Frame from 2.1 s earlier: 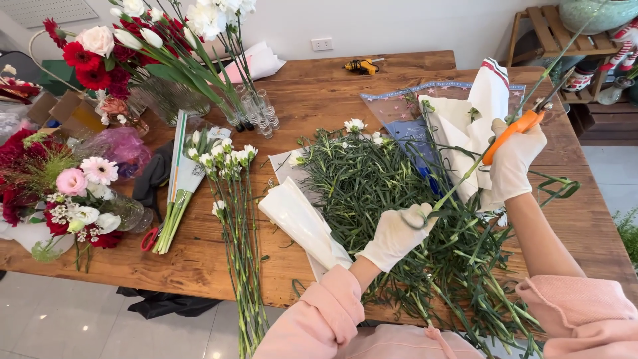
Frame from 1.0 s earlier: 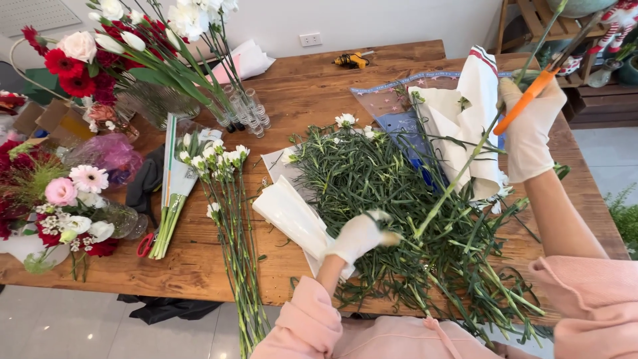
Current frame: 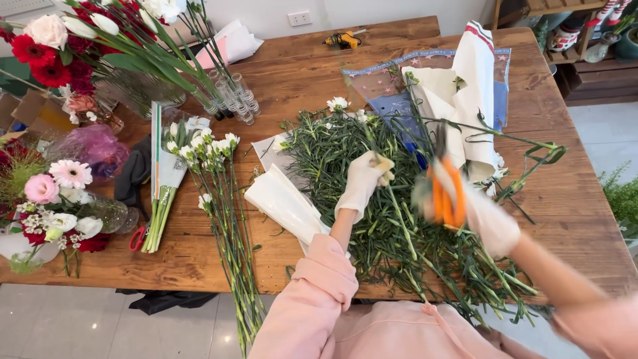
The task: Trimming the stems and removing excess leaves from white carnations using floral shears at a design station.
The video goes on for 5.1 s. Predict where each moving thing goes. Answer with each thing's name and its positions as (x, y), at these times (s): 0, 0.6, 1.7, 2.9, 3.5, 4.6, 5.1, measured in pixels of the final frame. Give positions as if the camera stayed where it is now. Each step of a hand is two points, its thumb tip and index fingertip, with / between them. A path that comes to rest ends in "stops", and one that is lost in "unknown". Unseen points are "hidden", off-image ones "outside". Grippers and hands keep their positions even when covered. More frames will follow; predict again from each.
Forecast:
orange-handled floral shears: (445, 179) (424, 253) (413, 147) (429, 173) (421, 181) (427, 154) (416, 148)
long-stemmed white carnation: (373, 152) (325, 139) (228, 234) hidden hidden hidden hidden
long-stemmed white carnation: (354, 124) (354, 124) (396, 142) (387, 153) (381, 167) (400, 149) (398, 141)
left hand: (392, 163)/(392, 161) (368, 164)/(371, 166) (247, 240)/(240, 237) (353, 128)/(352, 130) (350, 136)/(351, 135) (398, 143)/(393, 138) (402, 135)/(395, 126)
right hand: (424, 171)/(412, 177) (422, 224)/(414, 258) (402, 149)/(408, 140) (407, 181)/(416, 170) (399, 192)/(405, 181) (400, 164)/(415, 149) (393, 155)/(407, 140)

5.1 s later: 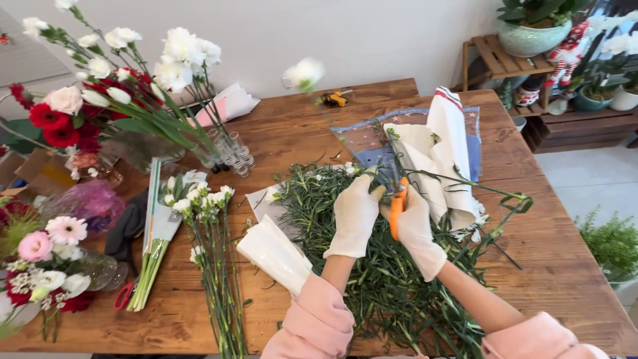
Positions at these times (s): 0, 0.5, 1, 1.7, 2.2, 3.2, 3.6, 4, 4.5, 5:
orange-handled floral shears: (398, 199) (444, 148) (457, 120) (498, 107) (460, 137) (487, 138) (480, 142) (485, 136) (560, 112) (541, 125)
long-stemmed white carnation: (379, 194) (412, 168) (416, 148) (448, 106) (427, 121) (459, 134) (451, 136) (451, 138) (514, 120) (493, 130)
left hand: (383, 190)/(375, 181) (393, 191)/(374, 168) (406, 165)/(402, 163) (383, 208)/(391, 207) (393, 223)/(389, 218) (356, 243)/(357, 229) (369, 207)/(381, 211) (393, 212)/(407, 212) (377, 237)/(378, 225) (384, 220)/(393, 224)
right hand: (377, 206)/(389, 192) (404, 163)/(417, 153) (408, 128)/(432, 120) (435, 107)/(467, 102) (409, 134)/(435, 128) (446, 133)/(462, 124) (440, 135)/(455, 125) (448, 132)/(462, 125) (539, 82)/(542, 89) (507, 106)/(525, 110)

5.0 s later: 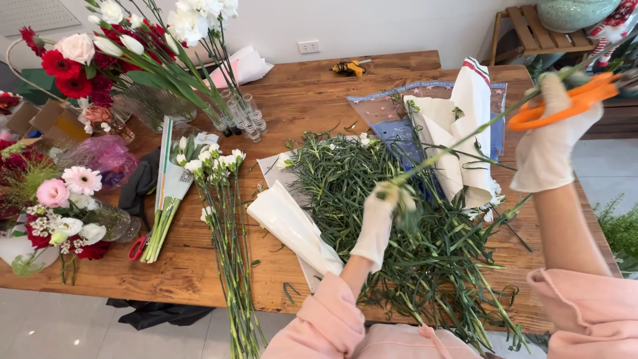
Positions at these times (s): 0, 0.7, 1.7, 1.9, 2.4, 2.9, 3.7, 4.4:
orange-handled floral shears: (583, 97) (442, 169) (433, 276) (415, 252) (334, 201) (379, 175) (428, 153) (425, 139)
long-stemmed white carnation: (528, 100) (420, 180) (301, 210) (239, 218) (218, 252) hidden hidden hidden
long-stemmed white carnation: (287, 162) (287, 162) (287, 162) (287, 162) (287, 162) (365, 171) (401, 159) (407, 160)
left hand: (399, 189)/(408, 194) (423, 156)/(415, 141) (296, 203)/(309, 207) (252, 221)/(262, 225) (229, 251)/(221, 254) (304, 163)/(298, 156) (366, 87)/(361, 94) (412, 114)/(397, 119)
right hand: (547, 74)/(568, 79) (418, 174)/(427, 158) (417, 256)/(422, 285) (396, 257)/(403, 252) (336, 211)/(342, 204) (364, 189)/(369, 174) (401, 173)/(406, 153) (398, 150)/(408, 134)

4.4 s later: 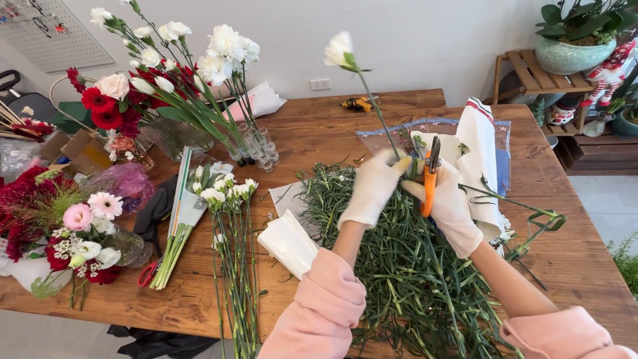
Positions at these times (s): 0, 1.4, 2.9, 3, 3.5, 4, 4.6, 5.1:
orange-handled floral shears: (431, 176) (471, 149) (524, 132) (542, 126) (551, 121) (589, 121) (609, 118) (567, 138)
long-stemmed white carnation: (414, 194) (432, 157) (480, 138) (495, 132) (495, 126) (530, 135) (556, 137) (524, 138)
left hand: (417, 153)/(403, 157) (436, 169)/(432, 171) (413, 213)/(415, 205) (389, 214)/(395, 203) (419, 272)/(427, 250) (383, 231)/(397, 246) (431, 283)/(430, 277) (418, 254)/(422, 279)
right hand: (405, 186)/(414, 171) (430, 153)/(448, 141) (482, 125)/(502, 121) (501, 118)/(523, 111) (500, 107)/(535, 104) (579, 86)/(597, 91) (603, 90)/(607, 93) (534, 116)/(551, 117)

